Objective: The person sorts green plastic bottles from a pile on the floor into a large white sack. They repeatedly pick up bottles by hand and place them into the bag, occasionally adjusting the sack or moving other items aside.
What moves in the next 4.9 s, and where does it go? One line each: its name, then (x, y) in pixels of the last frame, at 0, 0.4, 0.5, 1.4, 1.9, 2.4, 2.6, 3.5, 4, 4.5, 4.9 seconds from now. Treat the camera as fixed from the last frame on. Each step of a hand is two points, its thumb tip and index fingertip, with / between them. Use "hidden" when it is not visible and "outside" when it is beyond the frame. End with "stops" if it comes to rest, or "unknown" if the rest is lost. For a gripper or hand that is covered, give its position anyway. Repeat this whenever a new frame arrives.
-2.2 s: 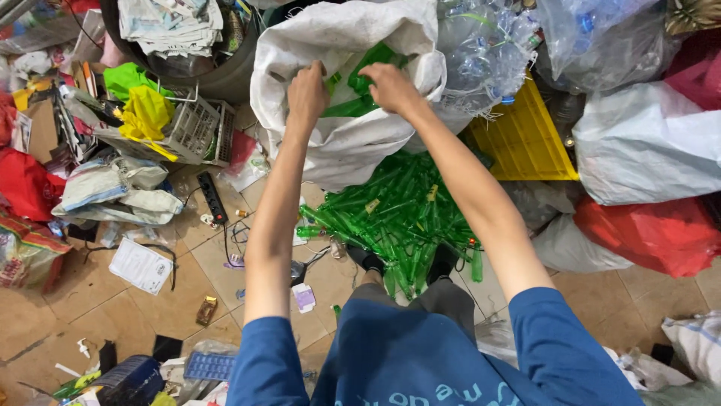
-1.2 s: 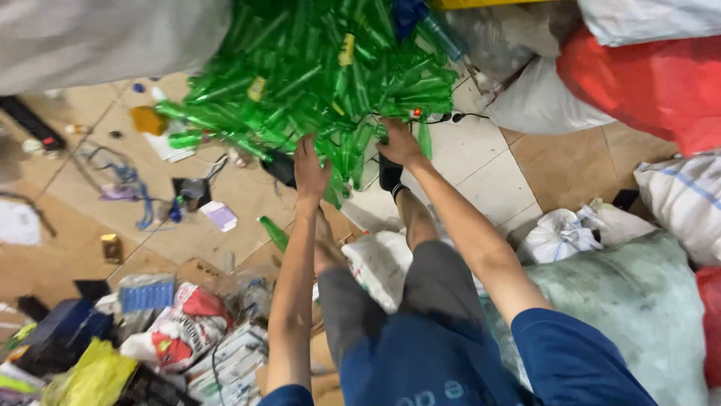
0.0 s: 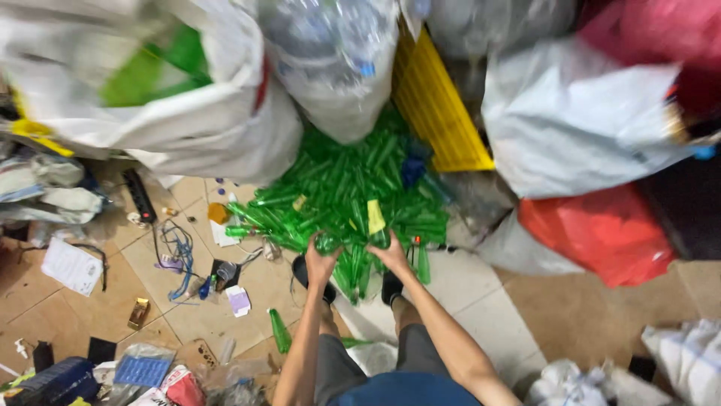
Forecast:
large white woven sack: (163, 96) (163, 96) (163, 96) (163, 96) (163, 76) (155, 69) (134, 67) (188, 83) (131, 63) (165, 58) (181, 98)
green bottle with yellow label: (376, 222) (258, 198) (187, 175) (77, 114) hidden hidden hidden hidden hidden hidden hidden
green plastic bottle: (327, 241) (231, 272) (205, 274) (107, 237) (101, 91) (101, 81) (101, 81) hidden hidden hidden hidden
left hand: (342, 246)/(324, 230) (261, 270)/(239, 257) (235, 266)/(213, 252) (133, 228)/(124, 203) (127, 128)/(85, 139) (124, 155)/(68, 130) (99, 163)/(30, 129) (68, 62)/(94, 59) (69, 54)/(3, 7) (68, 20)/outside (105, 136)/(73, 108)
right hand: (366, 245)/(380, 226) (273, 231)/(278, 186) (226, 206)/(211, 158) (156, 245)/(137, 202) (179, 113)/(169, 69) (178, 3)/outside outside (278, 7)/(272, 13) (247, 54)/(308, 45) (219, 105)/(281, 75) (244, 140)/(281, 111)

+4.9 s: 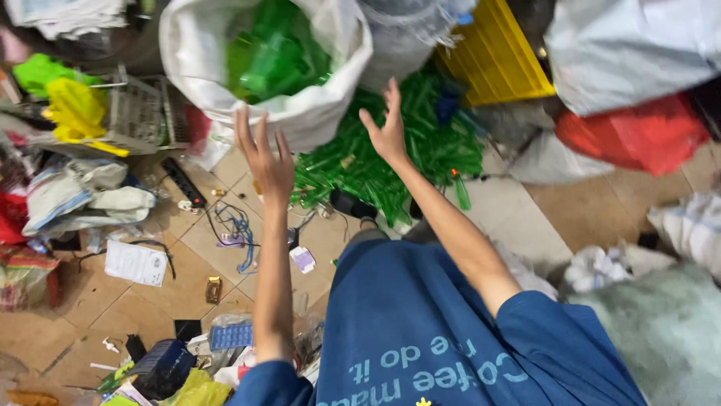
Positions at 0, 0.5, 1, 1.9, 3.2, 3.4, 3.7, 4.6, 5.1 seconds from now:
green plastic bottle: (462, 193) (462, 193) (462, 193) (475, 203) (411, 139) (388, 132) (334, 68) (278, 88) (288, 96)
green plastic bottle: hidden (399, 215) (399, 215) (418, 236) (304, 210) (293, 184) (295, 168) (284, 170) (311, 137)
left hand: (280, 132)/(266, 113) (341, 271)/(344, 268) (421, 222)/(419, 222) (436, 224)/(421, 217) (332, 216)/(304, 214) (308, 192)/(280, 185) (307, 177)/(277, 164) (305, 172)/(280, 161) (313, 151)/(287, 131)
right hand: (364, 117)/(395, 87) (506, 208)/(502, 205) (493, 227)/(492, 216) (468, 215)/(479, 208) (405, 161)/(413, 132) (381, 146)/(388, 122) (323, 95)/(333, 55) (297, 93)/(288, 75) (341, 159)/(340, 124)

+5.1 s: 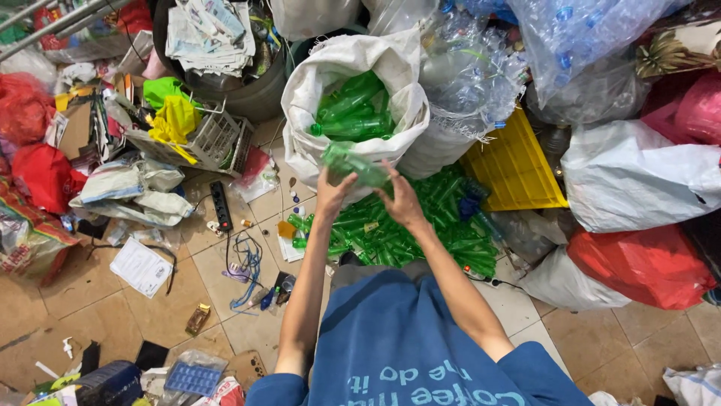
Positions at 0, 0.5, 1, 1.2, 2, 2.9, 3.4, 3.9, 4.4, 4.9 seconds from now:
large white woven sack: (354, 111) (363, 111) (367, 105) (364, 104) (396, 150) stops
green plastic bottle: (356, 167) (360, 97) (359, 88) (355, 88) (357, 88) hidden hidden hidden hidden hidden
green plastic bottle: (332, 338) (332, 338) (332, 338) (332, 338) (332, 338) (332, 338) (332, 338) (355, 315) (369, 298) (413, 295)
green plastic bottle: (354, 355) (354, 355) (354, 355) (354, 355) (354, 355) (354, 355) (354, 355) (365, 332) (360, 359) outside
left hand: (355, 174)/(340, 155) (332, 134)/(319, 120) (326, 133)/(314, 108) (326, 134)/(314, 107) (332, 150)/(316, 127) (379, 376)/(360, 382) (400, 352)/(393, 353) (403, 320)/(392, 330) (396, 336)/(388, 350) (411, 381)/(387, 377)
right hand: (375, 188)/(383, 160) (381, 110)/(377, 87) (387, 87)/(371, 74) (383, 95)/(373, 77) (381, 142)/(382, 121) (403, 284)/(391, 271) (406, 321)/(392, 314) (368, 307)/(353, 307) (383, 297)/(379, 282) (425, 289)/(419, 280)

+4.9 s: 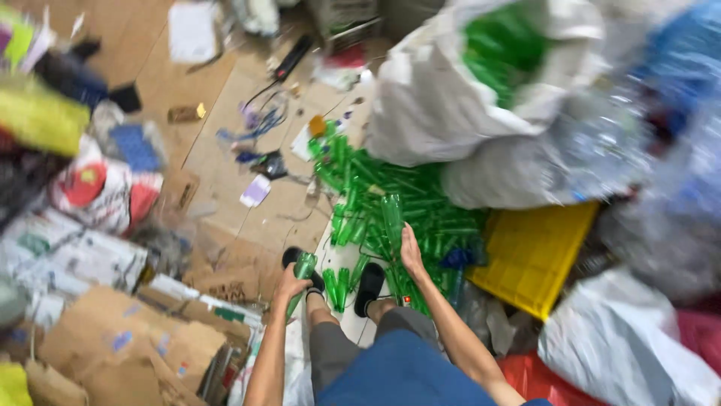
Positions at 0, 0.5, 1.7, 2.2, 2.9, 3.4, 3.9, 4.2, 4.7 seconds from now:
large white woven sack: (473, 85) (473, 85) (473, 85) (473, 85) (533, 78) (542, 75) (536, 78) (466, 108) (466, 108)
green plastic bottle: (393, 220) (547, 197) (593, 21) (601, 17) hidden hidden hidden hidden hidden
green plastic bottle: (302, 273) (437, 148) (569, 15) outside (609, 55) (585, 47) (560, 50) (572, 50) hidden
left hand: (313, 282)/(297, 262) (417, 169)/(416, 142) (515, 58)/(545, 27) (549, 41)/(557, 6) (536, 55)/(541, 28) (525, 56)/(549, 15) (525, 58)/(544, 16) (535, 62)/(543, 18) (383, 158)/(361, 138)
right hand: (404, 229)/(403, 222) (510, 216)/(516, 209) (561, 40)/(576, 18) (569, 35)/(578, 23) (589, 104)/(617, 87) (589, 79)/(618, 47) (536, 67)/(568, 48) (546, 71)/(589, 47) (434, 149)/(447, 125)

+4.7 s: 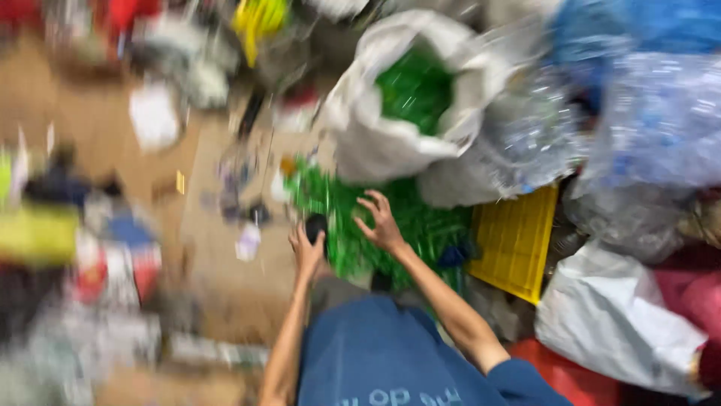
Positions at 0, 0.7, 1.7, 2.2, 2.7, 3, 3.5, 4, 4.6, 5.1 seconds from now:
green plastic bottle: hidden (256, 356) (315, 301) (279, 310) (275, 285) (291, 269) (304, 208) (346, 195) (458, 95) (447, 95)
green plastic bottle: hidden (290, 359) (383, 304) (364, 276) (340, 273) (363, 258) (377, 228) (403, 210) (455, 205) (449, 196)
left hand: (325, 233)/(300, 221) (295, 360)/(286, 358) (324, 301)/(306, 305) (288, 307)/(272, 306) (268, 302)/(262, 307) (278, 285)/(301, 283) (320, 242)/(322, 229) (355, 208)/(355, 209) (436, 126)/(436, 86) (435, 114)/(451, 89)
right hand: (359, 222)/(362, 201) (310, 327)/(298, 313) (373, 301)/(383, 291) (360, 277)/(372, 267) (354, 293)/(352, 285) (352, 292)/(348, 274) (379, 238)/(372, 237) (404, 222)/(400, 218) (449, 215)/(450, 212) (439, 206)/(444, 203)

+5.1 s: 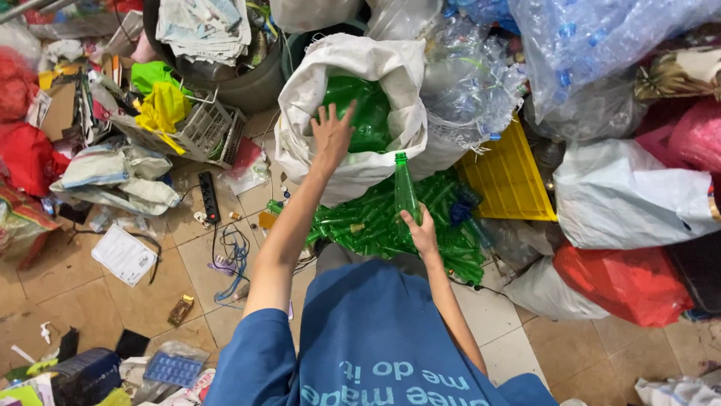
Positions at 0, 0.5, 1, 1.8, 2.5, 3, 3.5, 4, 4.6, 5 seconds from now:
large white woven sack: (351, 115) (351, 115) (346, 128) (348, 128) (376, 129) stops
green plastic bottle: (351, 111) (325, 130) hidden hidden hidden hidden hidden hidden hidden hidden
green plastic bottle: (406, 194) (364, 166) (338, 157) (338, 140) hidden hidden hidden hidden hidden hidden
green plastic bottle: hidden hidden hidden hidden hidden (353, 261) (353, 261) (353, 261) (364, 263) (359, 304)
green plastic bottle: hidden hidden hidden hidden hidden hidden (365, 256) (365, 256) (376, 265) (391, 276)
left hand: (352, 131)/(352, 103) (315, 168)/(288, 150) (312, 190)/(291, 156) (323, 187)/(311, 163) (332, 298)/(312, 290) (369, 361)/(350, 358) (363, 341)/(351, 338) (357, 297)/(350, 294) (376, 282)/(368, 280) (370, 319)/(363, 324)
right hand: (402, 211)/(405, 204) (363, 179)/(375, 153) (328, 153)/(349, 121) (325, 159)/(335, 125) (387, 246)/(386, 223) (414, 304)/(404, 284) (384, 306)/(370, 290) (387, 279)/(387, 269) (383, 268)/(384, 266) (394, 275)/(394, 276)

